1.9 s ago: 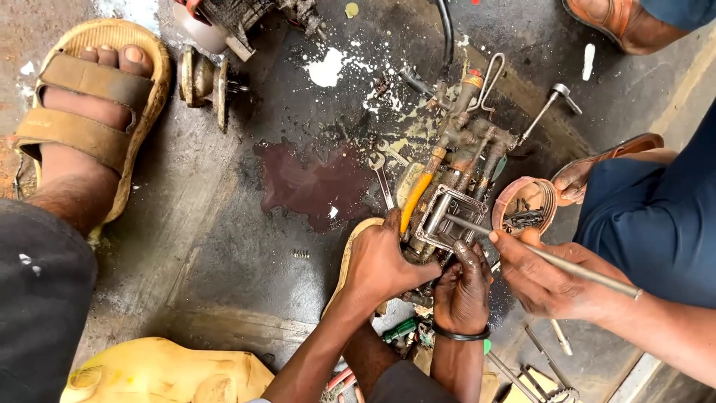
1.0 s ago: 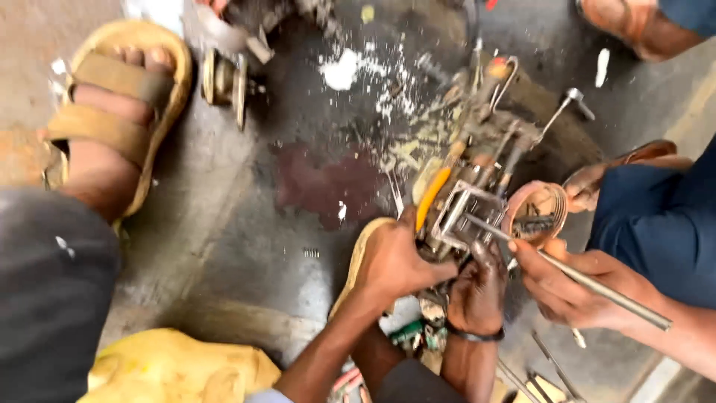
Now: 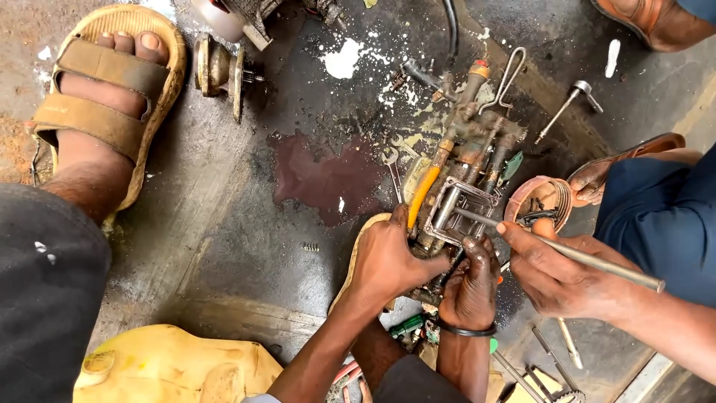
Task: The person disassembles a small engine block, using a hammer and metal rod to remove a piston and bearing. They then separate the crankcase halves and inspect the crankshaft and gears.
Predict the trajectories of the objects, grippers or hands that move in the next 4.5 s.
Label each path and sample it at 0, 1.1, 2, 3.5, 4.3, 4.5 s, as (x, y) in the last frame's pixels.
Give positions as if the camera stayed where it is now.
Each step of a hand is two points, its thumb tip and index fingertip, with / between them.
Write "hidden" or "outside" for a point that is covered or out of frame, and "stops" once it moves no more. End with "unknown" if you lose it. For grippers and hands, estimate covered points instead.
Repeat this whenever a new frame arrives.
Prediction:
right hand: (469, 243)/(474, 223) (464, 232)/(474, 213) (477, 237)/(492, 225) (458, 230)/(468, 214) (484, 229)/(484, 208) (538, 222)/(514, 212)

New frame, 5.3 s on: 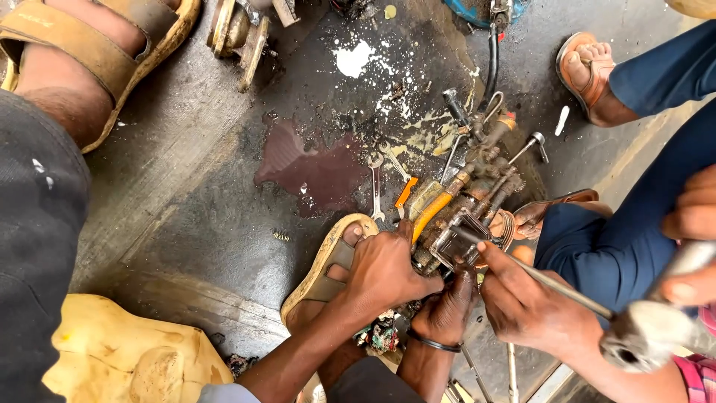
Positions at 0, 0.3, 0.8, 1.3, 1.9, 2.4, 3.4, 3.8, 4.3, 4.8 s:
small engine block with yellow hose: (467, 215) (467, 212) (479, 207) (474, 208) (475, 215) (468, 220) (476, 231) (484, 248) (468, 240) (467, 233)
left hand: (439, 281)/(399, 229) (440, 280)/(402, 231) (444, 283)/(403, 224) (441, 281)/(403, 231) (444, 287)/(404, 228) (433, 286)/(402, 229) (440, 300)/(415, 239) (439, 313)/(419, 238) (435, 300)/(424, 248) (439, 291)/(426, 245)
right hand: (522, 270)/(507, 269) (523, 272)/(511, 270) (571, 292)/(563, 290) (518, 289)/(523, 290) (518, 292)/(516, 296) (540, 320)/(540, 313) (547, 309)/(537, 311) (526, 323)/(514, 324) (516, 318)/(490, 304) (521, 307)/(501, 302)

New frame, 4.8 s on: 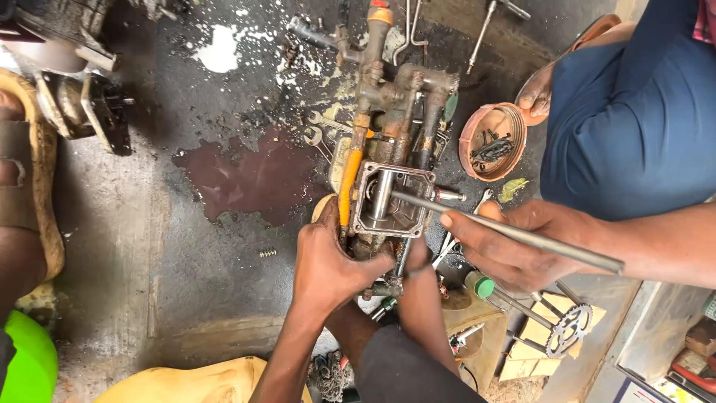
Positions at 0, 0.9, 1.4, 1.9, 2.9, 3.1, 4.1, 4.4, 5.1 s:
small engine block with yellow hose: (397, 165) (414, 166) (420, 168) (415, 170) (418, 178) (427, 199) (269, 145) (264, 171) (264, 171)
crankshaft gear with ball bearing: hidden hidden hidden hidden hidden hidden (485, 231) (474, 234) (416, 229)
left hand: (390, 249)/(361, 202) (403, 250)/(358, 203) (405, 251)/(362, 204) (408, 253)/(366, 206) (418, 260)/(368, 209) (414, 261)/(367, 223) (262, 222)/(209, 203) (312, 220)/(270, 195) (381, 223)/(398, 232)
right hand: (506, 209)/(480, 215) (424, 229)/(429, 221) (456, 215)/(434, 213) (444, 228)/(452, 218) (440, 231)/(446, 208) (445, 237)/(437, 212) (473, 227)/(484, 221) (458, 247)/(478, 219) (420, 249)/(441, 211)

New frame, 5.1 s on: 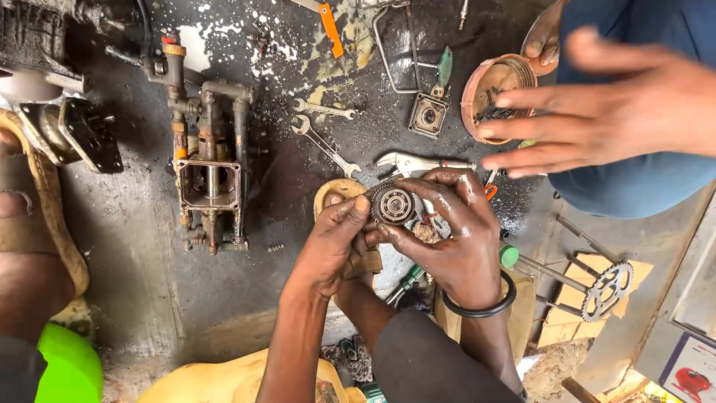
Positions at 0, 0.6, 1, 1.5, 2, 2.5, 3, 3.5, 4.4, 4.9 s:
left hand: (360, 200)/(383, 207) (366, 198)/(386, 207) (365, 197)/(386, 201) (363, 197)/(385, 200) (365, 194)/(386, 198) (363, 199)/(381, 190) (363, 197)/(382, 195) (362, 199)/(379, 201) (366, 203)/(381, 210) (363, 204)/(376, 187)
right hand: (390, 225)/(405, 183) (387, 227)/(405, 180) (383, 226)/(404, 181) (382, 224)/(403, 179) (382, 224)/(399, 177) (397, 222)/(402, 186) (392, 218)/(400, 185) (392, 222)/(402, 188) (387, 216)/(406, 207) (395, 214)/(410, 193)

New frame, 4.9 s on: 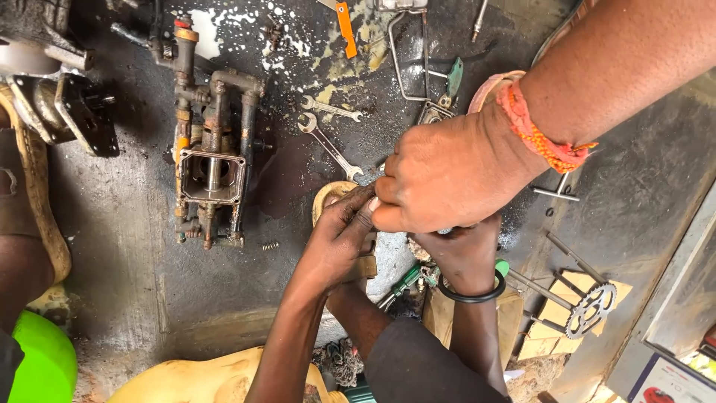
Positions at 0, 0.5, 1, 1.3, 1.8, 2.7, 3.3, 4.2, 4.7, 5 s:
small engine block with yellow hose: (213, 150) (213, 150) (213, 150) (225, 158) (234, 160) (305, 144) (309, 157) (312, 180) (317, 177) (320, 173)
left hand: (377, 205)/(389, 189) (341, 198)/(353, 184) (184, 201)/(124, 181) (235, 215)/(169, 190) (244, 216)/(181, 170) (289, 209)/(265, 163) (293, 222)/(272, 177) (300, 233)/(314, 192) (302, 217)/(262, 156) (299, 213)/(255, 150)
right hand: (408, 217)/(425, 198) (433, 209)/(446, 162) (396, 217)/(404, 190) (386, 221)/(392, 195) (383, 225)/(389, 201) (336, 215)/(331, 203) (384, 191)/(383, 181) (373, 178)/(371, 171) (366, 202)/(367, 193) (373, 209)/(366, 201)

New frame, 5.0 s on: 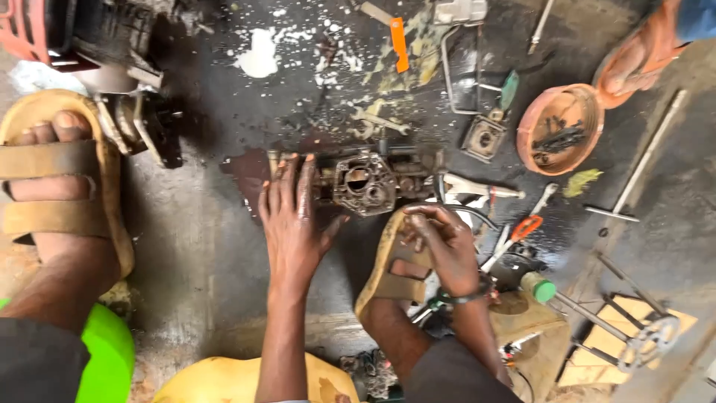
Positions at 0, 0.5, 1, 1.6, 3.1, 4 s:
small engine block with yellow hose: (358, 179) (381, 173) stops
flanged metal gear cover with pinion: (134, 128) (134, 128) (134, 128) (304, 180) (372, 239) (380, 239)
left hand: (345, 222)/(308, 159) (316, 216)/(279, 155) (180, 148)/(88, 133) (295, 172)/(243, 134) (301, 138)/(375, 98) (300, 132)/(374, 92)
right hand: (420, 221)/(412, 212) (442, 189)/(416, 187) (440, 182)/(418, 179) (376, 249)/(407, 160) (373, 290)/(410, 183) (380, 291)/(415, 181)

